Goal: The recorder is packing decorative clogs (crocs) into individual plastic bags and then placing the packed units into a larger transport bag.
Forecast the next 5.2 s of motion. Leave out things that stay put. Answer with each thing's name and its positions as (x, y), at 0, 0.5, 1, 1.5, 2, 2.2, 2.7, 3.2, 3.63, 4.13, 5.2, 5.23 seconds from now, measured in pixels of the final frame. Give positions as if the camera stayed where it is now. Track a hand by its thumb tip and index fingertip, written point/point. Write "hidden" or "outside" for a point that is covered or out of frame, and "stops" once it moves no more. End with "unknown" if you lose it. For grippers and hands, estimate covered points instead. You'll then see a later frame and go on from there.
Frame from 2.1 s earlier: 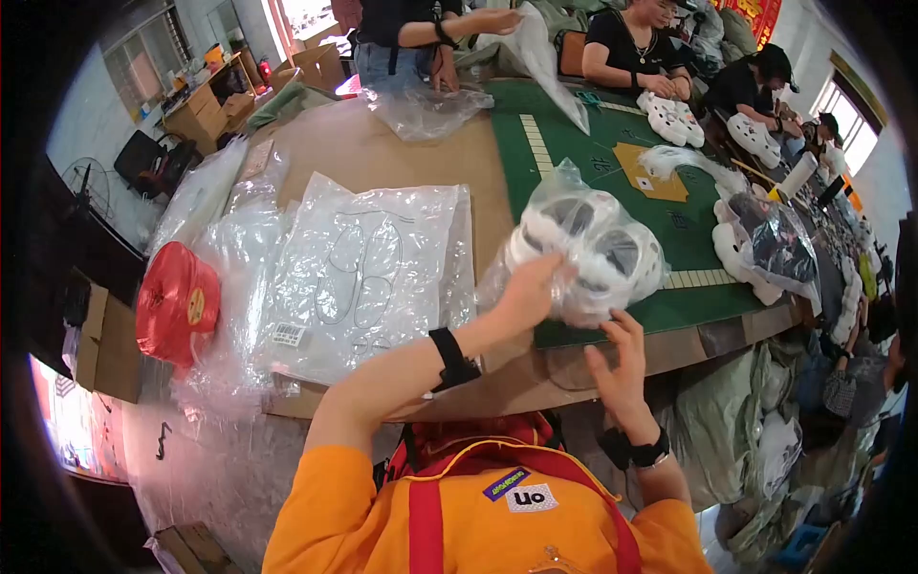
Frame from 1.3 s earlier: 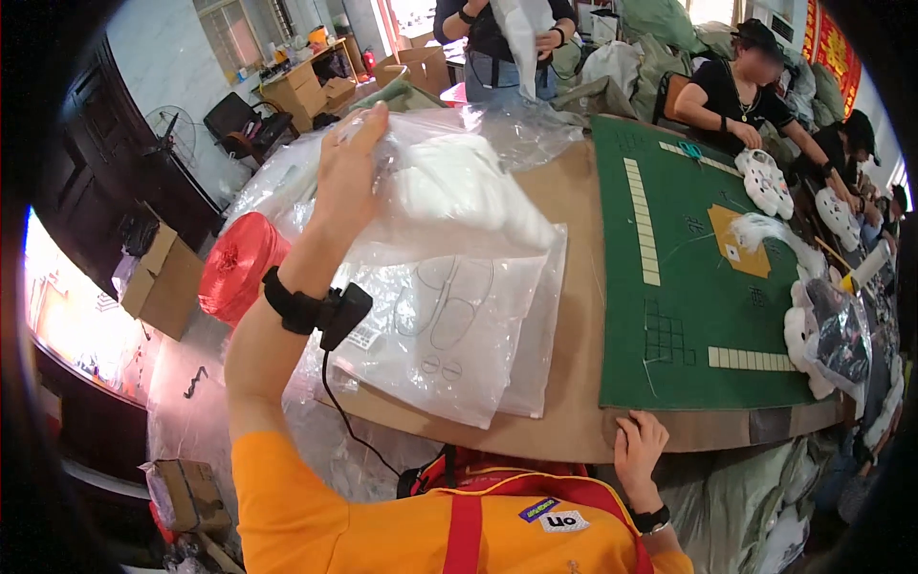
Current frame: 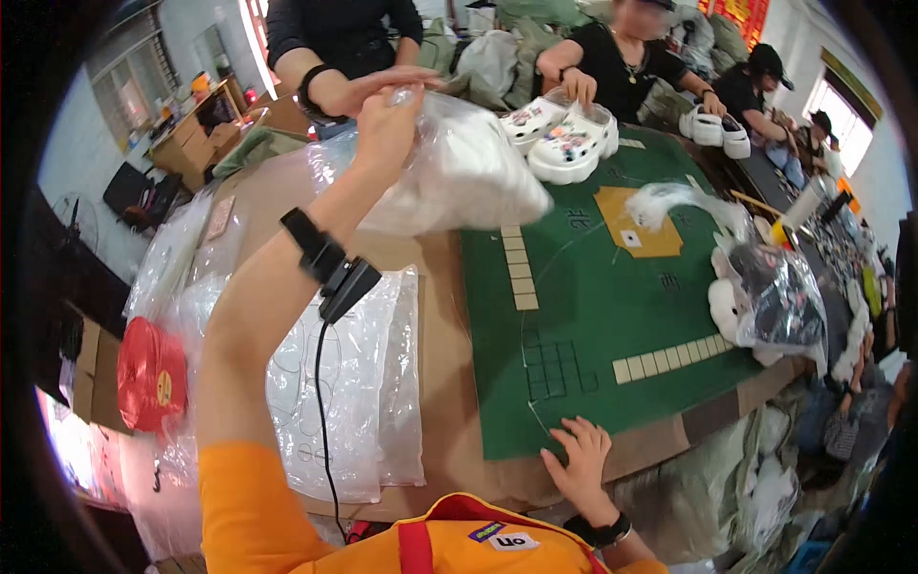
bagged pair of white clogs: (452, 168) (412, 194) (222, 173) (222, 173) (222, 173) hidden hidden hidden hidden hidden hidden hidden
clear plastic bag with slipper print: (340, 380) (340, 380) (340, 380) (323, 367) (344, 338) (345, 349) (334, 349) (338, 345) (359, 343) (345, 368) (311, 399) (311, 399)
pair of white clogs with charms: (562, 136) (562, 136) (562, 136) (562, 136) (562, 136) (562, 136) (562, 136) (562, 136) (562, 136) (562, 136) (517, 304) (519, 307)
left hand: (424, 94)/(432, 97) (389, 214)/(386, 199) (316, 454)/(333, 407) (345, 448)/(352, 429) (369, 434)/(366, 418) (372, 429)/(362, 422) (354, 415)/(359, 410) (359, 434)/(370, 422) (274, 400)/(289, 378) (278, 453)/(299, 437) (298, 496)/(308, 475) (302, 496)/(312, 474)
right hand: (546, 452)/(556, 431) (554, 449)/(557, 438) (559, 440)/(561, 424) (389, 502)/(381, 448) (428, 426)/(425, 406) (430, 431)/(425, 406) (416, 424)/(424, 400) (430, 418)/(428, 402) (470, 400)/(464, 386) (462, 410)/(463, 399) (558, 325)/(573, 302) (562, 327)/(574, 305)

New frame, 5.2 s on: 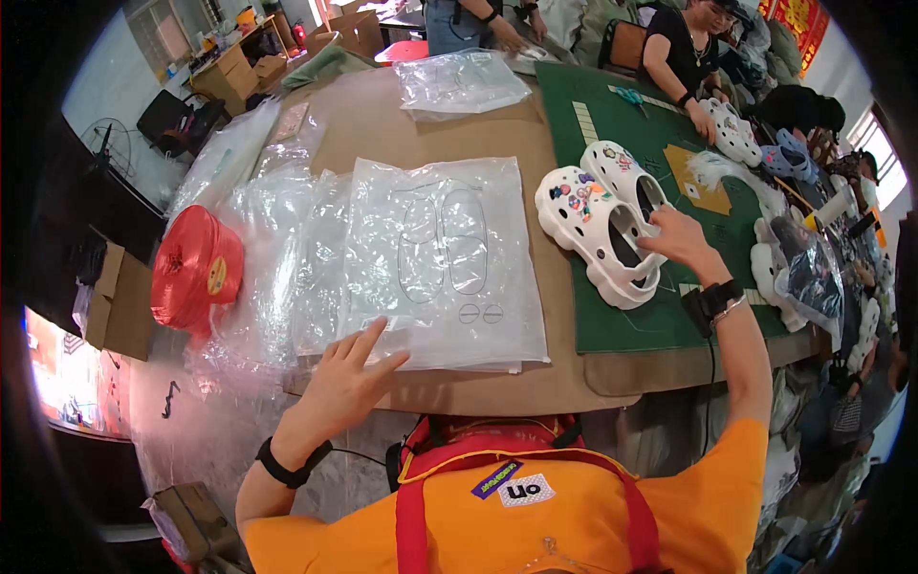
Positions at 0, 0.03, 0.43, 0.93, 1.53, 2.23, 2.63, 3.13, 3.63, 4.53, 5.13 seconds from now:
clear plastic bag with slipper print: (442, 263) (442, 263) (442, 263) (442, 263) (442, 263) (442, 263) (442, 263) (425, 277) (453, 271) (427, 222) (430, 233)
pair of white clogs with charms: (608, 220) (609, 222) (594, 280) (596, 295) (586, 291) (456, 215) (333, 291) (343, 307) (335, 296) (408, 384) (406, 318)
left hand: (381, 384)/(402, 357) (389, 382)/(411, 353) (563, 344)/(577, 308) (603, 303)/(572, 294) (615, 312)/(572, 281) (416, 222)/(412, 210) (313, 289)/(308, 288) (349, 318)/(324, 306) (313, 314)/(312, 301) (376, 393)/(394, 363) (399, 321)/(384, 314)
right hand: (644, 241)/(654, 226) (646, 243)/(655, 229) (610, 299)/(627, 294) (667, 273)/(670, 261) (624, 337)/(652, 286) (577, 319)/(594, 258) (499, 368)/(471, 360) (517, 350)/(505, 344) (561, 290)/(555, 255) (508, 272)/(489, 228) (507, 323)/(473, 297)

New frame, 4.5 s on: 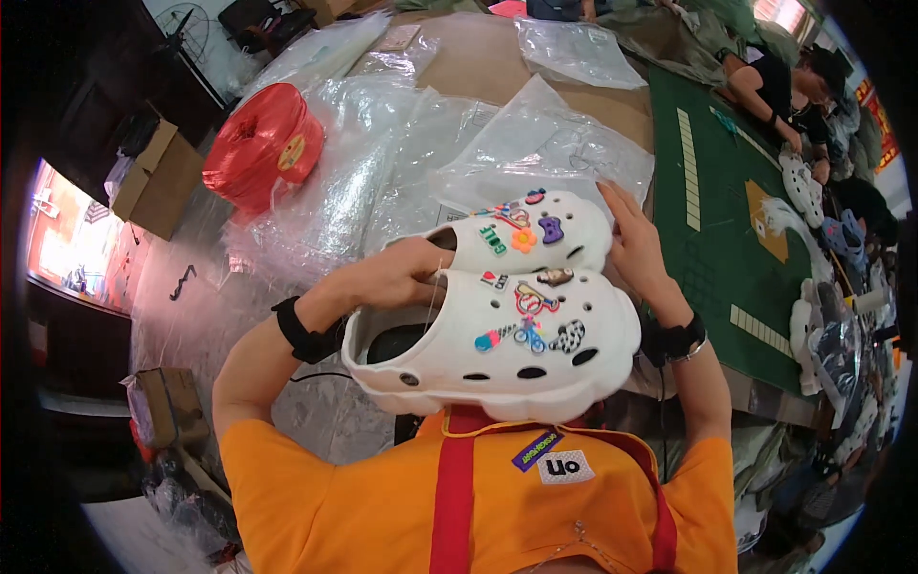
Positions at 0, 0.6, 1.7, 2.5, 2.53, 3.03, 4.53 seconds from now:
clear plastic bag with slipper print: (552, 155) (559, 164) (540, 163) (549, 176) (552, 178) (558, 182) (581, 181)
pair of white clogs with charms: (495, 301) (494, 243) (494, 254) (504, 258) (504, 260) (504, 263) (533, 263)
left hand: (451, 305)/(479, 279) (485, 244)/(468, 234) (449, 240)/(443, 196) (474, 292)/(466, 266) (476, 301)/(466, 275) (464, 344)/(478, 288) (528, 301)/(514, 267)
right hand: (604, 230)/(602, 183) (587, 279)/(569, 241) (544, 305)/(541, 251) (584, 315)/(586, 275) (586, 315)/(589, 276) (591, 314)/(595, 299) (570, 286)/(560, 256)

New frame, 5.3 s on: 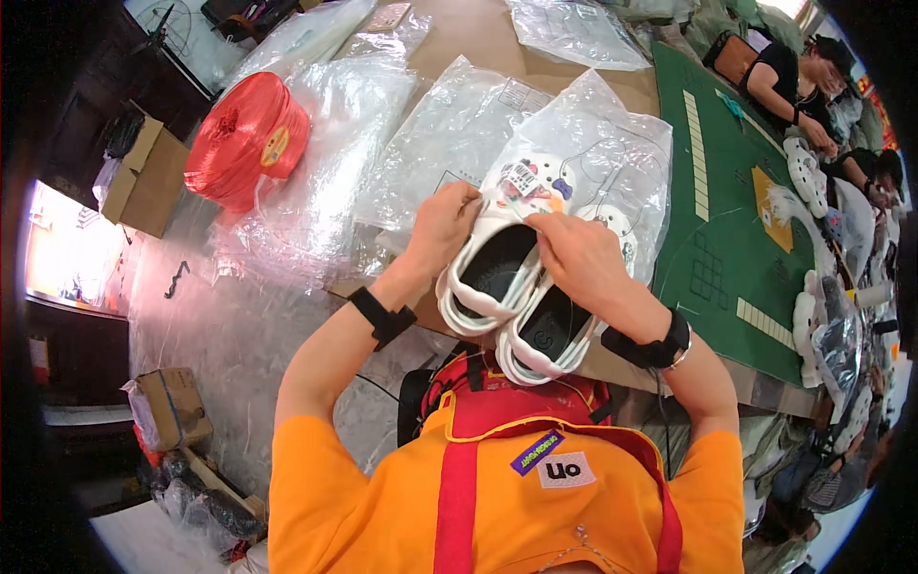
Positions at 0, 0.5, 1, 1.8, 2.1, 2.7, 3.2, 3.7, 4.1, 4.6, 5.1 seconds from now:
clear plastic bag with slipper print: (585, 169) (563, 176) (564, 190) (575, 163) (572, 173) (566, 178) (577, 176) (587, 166) (560, 163) (567, 190) (570, 184)
pair of white clogs with charms: (535, 265) (532, 269) (537, 273) (550, 252) (544, 251) (544, 233) (533, 244) (532, 250) (541, 243) (542, 249) (550, 243)
left hand: (476, 206)/(475, 197) (423, 255)/(430, 238) (540, 326)/(502, 292) (527, 272)/(504, 267) (519, 266)/(509, 260) (537, 259)/(510, 263) (531, 272)/(513, 262) (525, 281)/(524, 276) (526, 278)/(526, 256) (521, 288)/(509, 274) (526, 263)/(520, 247)
right hand: (541, 241)/(535, 221) (543, 317)/(534, 289) (615, 336)/(628, 304) (595, 303)/(620, 283) (629, 310)/(645, 292) (593, 321)/(617, 280) (590, 278)/(581, 258) (472, 198)/(475, 197) (426, 281)/(422, 271) (579, 336)/(591, 307) (604, 285)/(606, 255)

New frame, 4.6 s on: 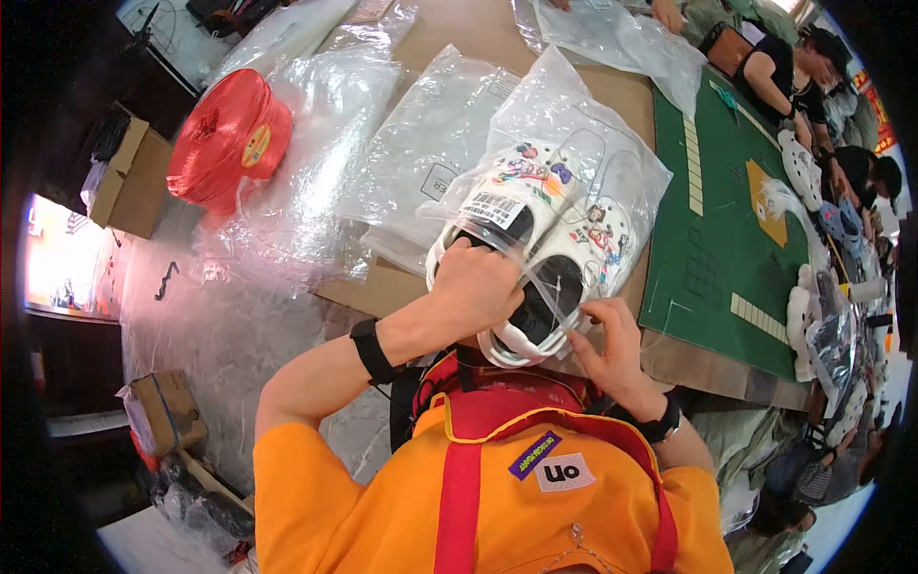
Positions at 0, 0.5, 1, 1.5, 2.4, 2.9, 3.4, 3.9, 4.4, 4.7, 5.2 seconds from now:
clear plastic bag with slipper print: (559, 187) (560, 181) (557, 170) (577, 189) (563, 203) (565, 194) (600, 157) (588, 162) (619, 70) (629, 57) (537, 211)
pair of white clogs with charms: (534, 247) (540, 242) (530, 232) (542, 231) (541, 234) (559, 234) (610, 143) (603, 133) (614, 89) (625, 72) (562, 184)
left hand: (513, 287)/(501, 274) (518, 263)/(512, 246) (515, 255)/(504, 244) (531, 253)/(530, 230) (439, 227)/(437, 184) (454, 168)/(454, 181) (484, 59)/(464, 90) (518, 52)/(508, 33) outside outside (384, 229)/(395, 227)
right hand: (572, 336)/(585, 306) (598, 284)/(600, 255) (560, 294)/(562, 281) (533, 297)/(534, 289) (568, 346)/(595, 303) (654, 281)/(663, 256) (744, 182)/(730, 172) (722, 160)/(715, 143) (805, 69)/(793, 57) (807, 113)/(801, 97) (592, 350)/(597, 342)

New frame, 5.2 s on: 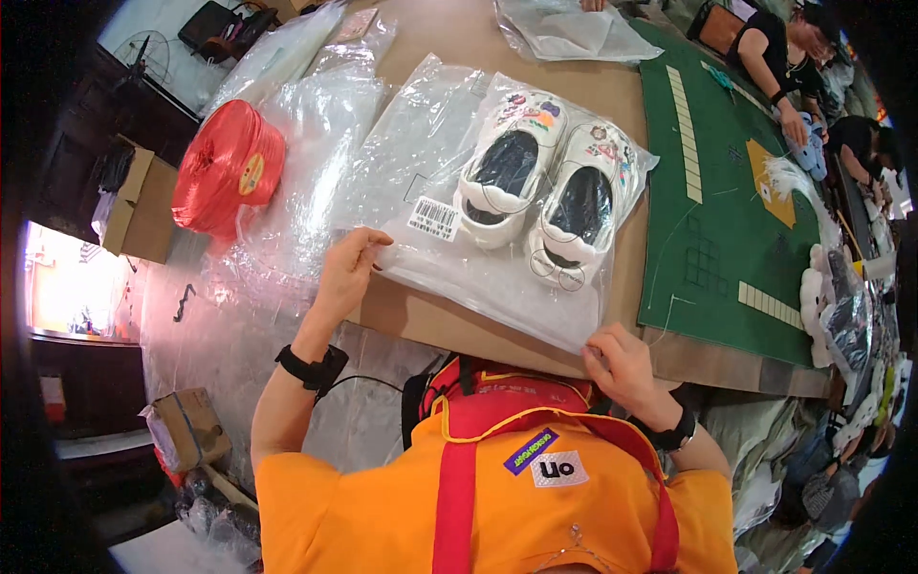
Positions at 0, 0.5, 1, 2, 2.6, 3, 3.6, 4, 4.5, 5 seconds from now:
clear plastic bag with slipper print: (524, 215) (522, 223) (514, 222) (514, 217) (518, 221) (510, 221) (519, 218) (526, 213) (534, 207) (525, 174)
pair of white clogs with charms: (545, 187) (544, 190) (544, 190) (544, 190) (544, 190) (544, 190) (544, 190) (550, 186) (551, 187) (513, 158)
left hand: (373, 246)/(383, 244) (383, 244)/(393, 228) (495, 321)/(520, 305) (557, 364)/(554, 362) (424, 282)/(424, 276) (382, 254)/(378, 248) (374, 224)/(363, 202) (488, 169)/(452, 152) (497, 182)/(484, 174) (422, 168)/(460, 173)
right hand: (587, 353)/(591, 345) (610, 335)/(603, 349) (594, 349)/(593, 364) (591, 355)/(588, 367) (599, 353)/(597, 363) (598, 354)/(598, 365) (620, 312)/(607, 309) (598, 248)/(615, 230) (593, 251)/(606, 222) (650, 200)/(633, 166)

